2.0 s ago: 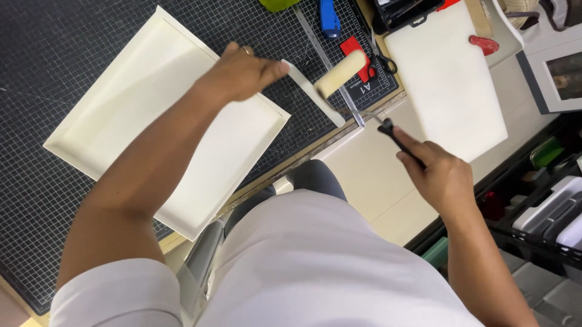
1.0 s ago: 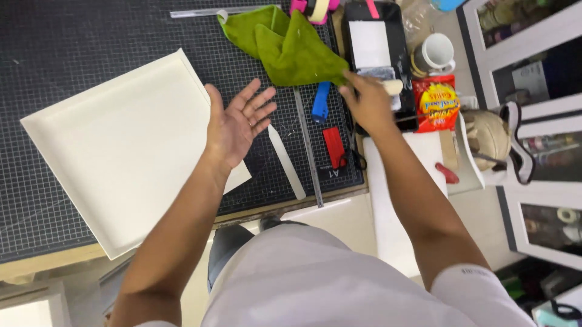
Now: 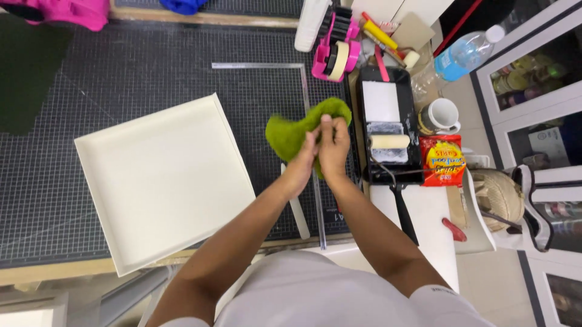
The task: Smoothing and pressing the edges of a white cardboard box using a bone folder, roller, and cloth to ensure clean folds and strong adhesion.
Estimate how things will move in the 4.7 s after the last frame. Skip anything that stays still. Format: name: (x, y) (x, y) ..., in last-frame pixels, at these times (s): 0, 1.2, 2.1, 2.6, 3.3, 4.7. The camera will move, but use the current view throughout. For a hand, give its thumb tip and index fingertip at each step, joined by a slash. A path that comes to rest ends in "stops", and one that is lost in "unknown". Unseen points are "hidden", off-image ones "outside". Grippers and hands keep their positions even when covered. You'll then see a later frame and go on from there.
white cardboard box: (164, 182) (164, 182) (165, 189) (108, 194) (101, 205) (159, 177)
green cloth: (305, 132) (307, 174) (275, 124) (277, 122) (144, 228) (266, 80)
left hand: (308, 125)/(322, 123) (334, 194)/(323, 139) (214, 259)/(214, 236) (116, 244)/(123, 236) (108, 256)/(91, 260) (158, 245)/(154, 231)
right hand: (327, 116)/(325, 128) (314, 124)/(311, 122) (274, 140)/(291, 130) (329, 81)/(345, 70) (204, 158)/(167, 143) (286, 62)/(285, 48)

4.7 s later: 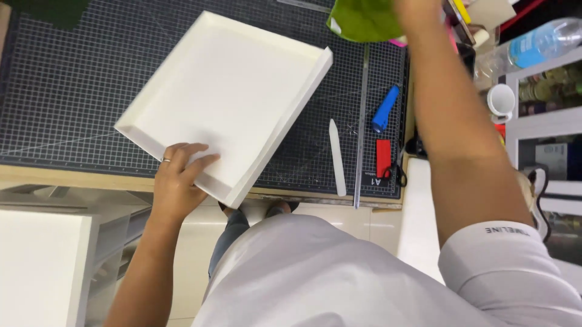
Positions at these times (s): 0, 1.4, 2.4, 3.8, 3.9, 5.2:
white cardboard box: (226, 104) (206, 86) (202, 89) (205, 87) (211, 84) (219, 78)
green cloth: (364, 18) (350, 48) stops
white bone folder: (337, 158) (334, 98) (297, 152) (352, 154) (353, 152) (348, 155)
left hand: (212, 174)/(215, 158) (280, 129)/(273, 123) (265, 155)/(258, 148) (247, 161)/(248, 151) (232, 160)/(234, 150) (285, 144)/(283, 137)
right hand: (373, 7)/outside (334, 99)/(327, 89) (299, 152)/(290, 136) (349, 162)/(358, 147) (351, 161)/(359, 145) (299, 139)/(291, 139)

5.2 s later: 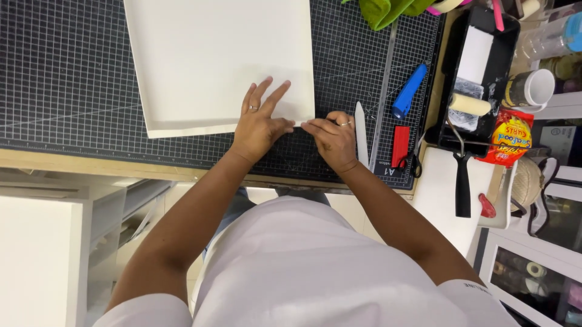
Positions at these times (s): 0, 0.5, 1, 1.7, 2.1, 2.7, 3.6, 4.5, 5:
white cardboard box: (223, 53) (223, 56) (221, 62) (222, 64) (217, 66) (217, 67) (216, 65) (218, 68) (221, 68)
left hand: (296, 129)/(294, 121) (293, 129)/(291, 122) (273, 130)/(268, 128) (238, 128)/(227, 138) (221, 132)/(206, 142) (201, 130)/(191, 135) (173, 132)/(164, 134) (158, 132)/(144, 137) (160, 130)/(142, 138)
right hand: (312, 125)/(302, 124) (307, 121)/(300, 122) (281, 129)/(279, 125) (258, 130)/(259, 128) (237, 132)/(241, 138) (210, 131)/(204, 127) (178, 134)/(176, 133) (182, 131)/(181, 133) (183, 131)/(183, 133)

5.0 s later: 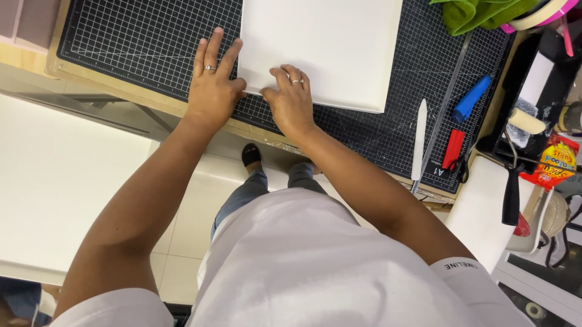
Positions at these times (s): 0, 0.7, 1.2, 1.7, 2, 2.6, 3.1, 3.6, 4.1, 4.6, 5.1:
white cardboard box: (318, 40) (320, 38) (320, 37) (320, 31) (315, 33) (325, 20) (322, 20) (321, 20) (320, 24) (332, 47) (338, 47)
white bone folder: (419, 140) (419, 140) (419, 140) (424, 128) (416, 130) (411, 109) (421, 104) (410, 111) (411, 113) (378, 110) (296, 125)
left hand: (247, 88)/(233, 91) (253, 89)/(237, 92) (250, 91)/(236, 87) (262, 102)/(261, 65) (337, 119)/(343, 101) (367, 81)/(378, 62) (366, 83)/(375, 64) (366, 83)/(374, 63) (353, 78)/(365, 61) (278, 49)/(274, 18) (277, 51)/(258, 7)
right hand: (266, 94)/(265, 96) (364, 114)/(375, 99) (376, 110)/(381, 109) (412, 119)/(428, 109) (414, 135)/(426, 133) (410, 117)/(426, 100) (413, 121)/(433, 98) (407, 117)/(431, 102) (411, 119)/(429, 103) (376, 122)/(387, 101) (303, 140)/(298, 119)

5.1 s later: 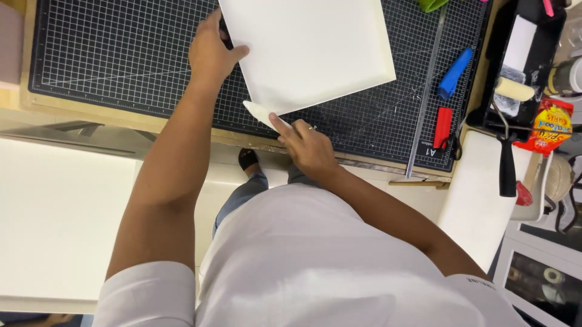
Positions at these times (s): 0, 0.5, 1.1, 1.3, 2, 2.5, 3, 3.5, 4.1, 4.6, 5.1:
white cardboard box: (307, 38) (305, 39) (303, 40) (304, 36) (311, 26) (340, 47) (337, 43) (324, 44) (323, 53) (325, 59) (322, 60)
white bone folder: (276, 123) (290, 122) (306, 118) (346, 109) (377, 105) (384, 69) (386, 69) (375, 71) (358, 91) (352, 95) (369, 81)
left hand: (245, 50)/(219, 8) (245, 46)/(216, 13) (229, 41)/(217, 15) (226, 29)/(222, 19) (272, 65)/(264, 40) (275, 95)/(266, 84) (277, 104)/(260, 77) (270, 109)/(260, 95) (263, 109)/(255, 82) (266, 111)/(260, 91) (267, 110)/(261, 86)
right hand: (284, 137)/(275, 117) (294, 135)/(285, 113) (311, 131)/(303, 108) (350, 126)/(350, 101) (372, 112)/(378, 95) (379, 72)/(382, 53) (382, 72)/(383, 54) (371, 81)/(370, 64) (356, 99)/(355, 79) (351, 98)/(350, 80) (359, 90)/(358, 74)

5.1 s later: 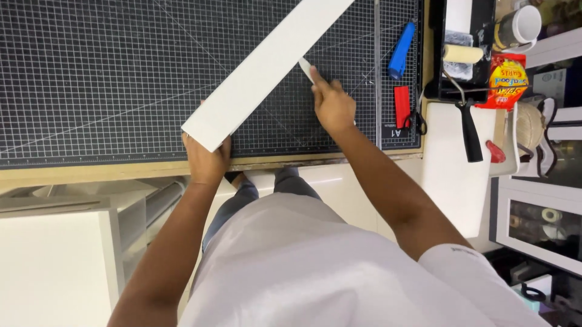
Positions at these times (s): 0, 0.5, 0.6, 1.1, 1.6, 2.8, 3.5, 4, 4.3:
white cardboard box: (266, 71) (280, 65) (277, 70) (288, 67) (283, 65) (288, 63) (297, 67) (301, 65) (303, 65)
white bone folder: (317, 82) (294, 107) (307, 94) (276, 133) (301, 99) (274, 127) (291, 117) hidden hidden
left hand: (224, 131)/(212, 110) (224, 134)/(201, 104) (225, 134)/(201, 104) (224, 135)/(203, 104) (227, 134)/(205, 105) (228, 131)/(206, 105) (233, 131)/(213, 105) stops
right hand: (311, 92)/(307, 76) (296, 113)/(289, 94) (302, 103)/(297, 83) (278, 136)/(271, 120) (295, 111)/(290, 92) (271, 144)/(266, 133) (280, 129)/(282, 126) (269, 149)/(269, 143) (274, 140)/(277, 132)

